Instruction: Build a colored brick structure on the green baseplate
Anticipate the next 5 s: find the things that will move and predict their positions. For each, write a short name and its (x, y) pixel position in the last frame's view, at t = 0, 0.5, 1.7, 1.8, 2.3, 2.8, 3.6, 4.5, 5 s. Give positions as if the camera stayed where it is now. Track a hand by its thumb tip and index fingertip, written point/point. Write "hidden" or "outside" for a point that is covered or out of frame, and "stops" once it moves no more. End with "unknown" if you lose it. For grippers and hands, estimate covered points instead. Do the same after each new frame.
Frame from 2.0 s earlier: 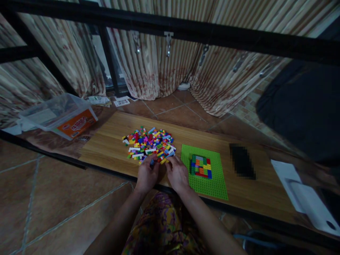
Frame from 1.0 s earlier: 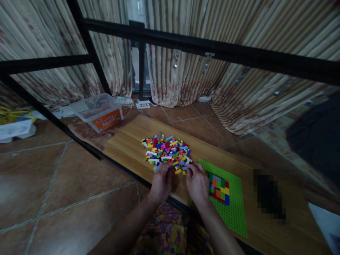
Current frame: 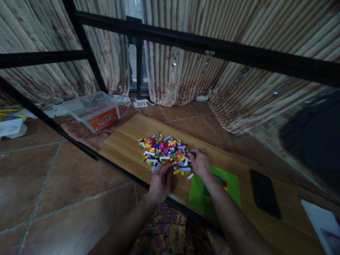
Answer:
white narrow brick: (190, 176) (190, 176) (190, 176) (190, 176) (190, 176) (190, 176) (190, 176) (188, 175) (187, 185)
small orange brick: (188, 154) (223, 183) (216, 187) (215, 187) (217, 186) (215, 185) (211, 183) hidden hidden
right hand: (190, 152)/(190, 152) (225, 179)/(224, 183) (219, 187)/(214, 188) (219, 188)/(215, 188) (220, 183)/(223, 181) (218, 183)/(223, 181) (213, 183)/(221, 181) (188, 175)/(188, 174) (189, 185)/(184, 185)

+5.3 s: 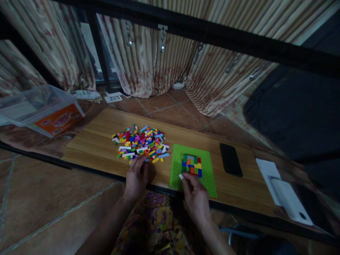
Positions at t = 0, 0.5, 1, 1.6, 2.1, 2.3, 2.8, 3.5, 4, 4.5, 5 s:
white narrow brick: (181, 176) (189, 166) (187, 165) (188, 165) (188, 166) (189, 168) stops
left hand: (146, 165)/(148, 157) (179, 173)/(182, 163) (183, 173)/(187, 160) (185, 178)/(188, 163) (185, 179)/(188, 165) (184, 178)/(186, 163) (184, 177)/(187, 162) (184, 177)/(188, 163) (162, 173)/(164, 164) (146, 170)/(149, 166) (146, 168)/(150, 165)
right hand: (185, 180)/(181, 176) (191, 168)/(191, 167) (189, 170)/(187, 168) (191, 172)/(186, 170) (192, 172)/(187, 169) (200, 173)/(193, 166) (196, 179)/(188, 166) (191, 178)/(186, 167) (203, 180)/(197, 170) (167, 168)/(163, 165) (158, 163)/(154, 159)

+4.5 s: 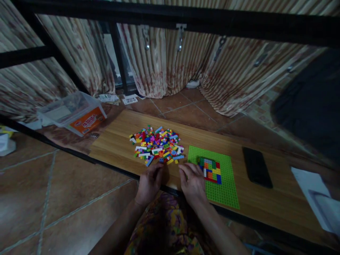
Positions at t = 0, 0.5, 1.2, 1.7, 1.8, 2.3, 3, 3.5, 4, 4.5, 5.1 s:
long yellow brick: (170, 161) (170, 163) (173, 168) (181, 173) (178, 171) (173, 167) stops
left hand: (161, 171)/(164, 167) (161, 169)/(165, 166) (162, 168)/(164, 164) (162, 168)/(164, 165) (162, 168)/(164, 164) (162, 169)/(165, 165) (163, 171)/(166, 169) (162, 171)/(166, 169) (160, 156)/(164, 150) (167, 140)/(169, 140) (190, 176)/(190, 176)
right hand: (182, 170)/(178, 167) (172, 164)/(168, 160) (175, 170)/(171, 169) (185, 177)/(181, 174) (181, 175)/(178, 172) (179, 168)/(176, 167) (175, 163)/(170, 160) (171, 156)/(167, 154) (180, 161)/(176, 156) (178, 165)/(173, 161) (192, 182)/(188, 173)

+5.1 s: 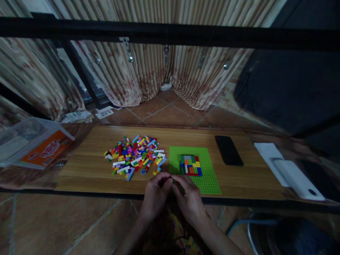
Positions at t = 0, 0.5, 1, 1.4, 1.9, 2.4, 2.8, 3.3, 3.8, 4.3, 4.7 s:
small dark blue brick: (172, 179) (184, 185) (183, 188) (193, 171) (189, 167) (190, 168) (190, 168) (190, 167) (190, 167) hidden hidden
left hand: (172, 179)/(172, 178) (185, 185)/(183, 187) (186, 186)/(183, 185) (175, 180)/(175, 180) (171, 182)/(173, 181) (170, 181)/(173, 181) (170, 182)/(172, 181) (170, 182)/(172, 181) (170, 182)/(173, 182) (172, 192)/(175, 191) (172, 195)/(176, 193)
right hand: (175, 184)/(170, 177) (188, 190)/(182, 184) (186, 192)/(179, 187) (194, 176)/(192, 172) (190, 171)/(189, 167) (191, 170)/(190, 167) (191, 166)/(192, 164) (190, 167)/(192, 165) (192, 167)/(193, 166) (188, 166)/(184, 165) (161, 171)/(159, 170)

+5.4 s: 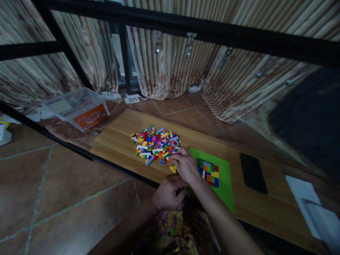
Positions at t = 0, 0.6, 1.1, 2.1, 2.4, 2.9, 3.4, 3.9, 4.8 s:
small red brick: hidden hidden hidden hidden hidden hidden (180, 146) (193, 144) (206, 174)
right hand: (174, 159)/(169, 160) (184, 161)/(182, 161) (214, 173)/(212, 173) (182, 166)/(178, 166) (182, 160)/(178, 161) (179, 160)/(175, 160) (185, 148)/(177, 149) (195, 145)/(191, 144) (208, 174)/(205, 174)

